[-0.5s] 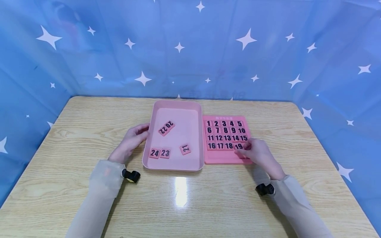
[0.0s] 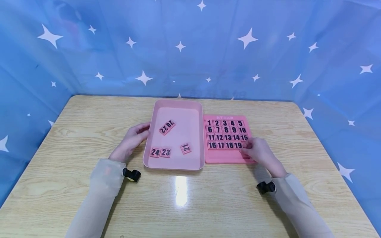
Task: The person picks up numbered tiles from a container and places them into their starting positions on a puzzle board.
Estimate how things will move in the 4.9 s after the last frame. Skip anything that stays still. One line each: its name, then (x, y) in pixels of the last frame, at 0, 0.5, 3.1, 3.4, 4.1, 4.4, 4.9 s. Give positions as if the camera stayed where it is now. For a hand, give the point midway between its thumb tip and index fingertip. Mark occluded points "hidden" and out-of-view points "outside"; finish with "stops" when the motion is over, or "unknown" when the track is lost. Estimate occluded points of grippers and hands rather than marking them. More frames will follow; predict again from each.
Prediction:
pink tile numbered 20: (170, 124) (170, 124) hidden (176, 117) (199, 120) (216, 126) (238, 139)
right hand: (247, 150) (237, 136) unknown

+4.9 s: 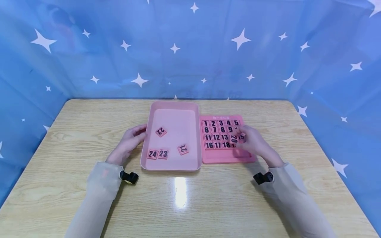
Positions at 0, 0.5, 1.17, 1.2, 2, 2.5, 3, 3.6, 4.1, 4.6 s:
pink tile numbered 20: (234, 139) (245, 149) (248, 150) (248, 150) (246, 148) (243, 145) stops
right hand: (241, 141) (250, 150) (255, 150) (255, 150) (252, 148) (251, 146) (247, 142) (207, 131) (189, 143) (187, 148)

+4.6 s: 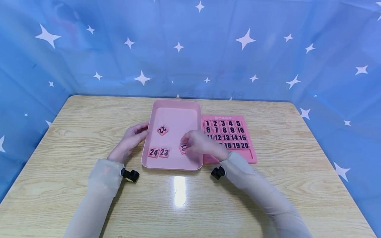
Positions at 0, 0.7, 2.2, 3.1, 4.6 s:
pink tile numbered 21: (185, 148) (184, 146) (215, 154) stops
right hand: (188, 148) (189, 148) (219, 158) (220, 157) (170, 123)

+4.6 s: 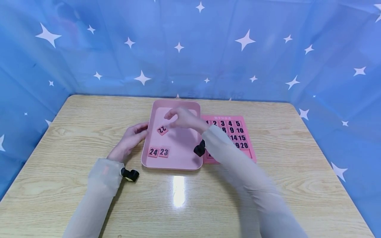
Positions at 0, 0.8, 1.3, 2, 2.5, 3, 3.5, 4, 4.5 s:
pink tile numbered 22: (163, 130) (162, 129) (163, 126) (166, 122) (185, 122) (209, 133) (219, 145) stops
right hand: (170, 123) (201, 134) unknown

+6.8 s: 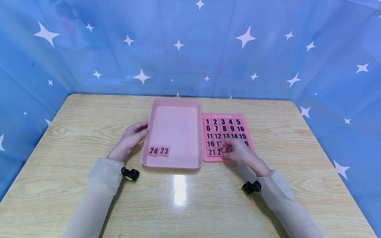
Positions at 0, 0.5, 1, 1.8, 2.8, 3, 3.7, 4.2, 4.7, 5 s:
pink tile numbered 23: (164, 151) (164, 151) (164, 151) (164, 151) (223, 147) (230, 151) stops
right hand: (226, 153) (209, 140) (178, 147) (169, 154) (228, 149) (235, 153) (236, 154) (226, 147) (188, 143) (170, 147)

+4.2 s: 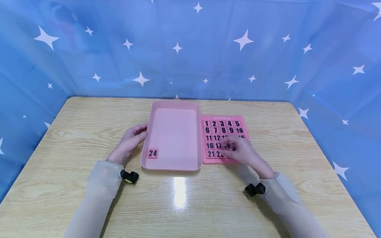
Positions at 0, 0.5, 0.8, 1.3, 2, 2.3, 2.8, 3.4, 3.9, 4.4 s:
pink tile numbered 24: (153, 153) (153, 153) (153, 153) (153, 153) (153, 154) (153, 155) (159, 147) (192, 141) (227, 148) hidden
right hand: (225, 149) (187, 145) (169, 149) (159, 152) (158, 156) (160, 156) (164, 150) (199, 143) (234, 149) unknown

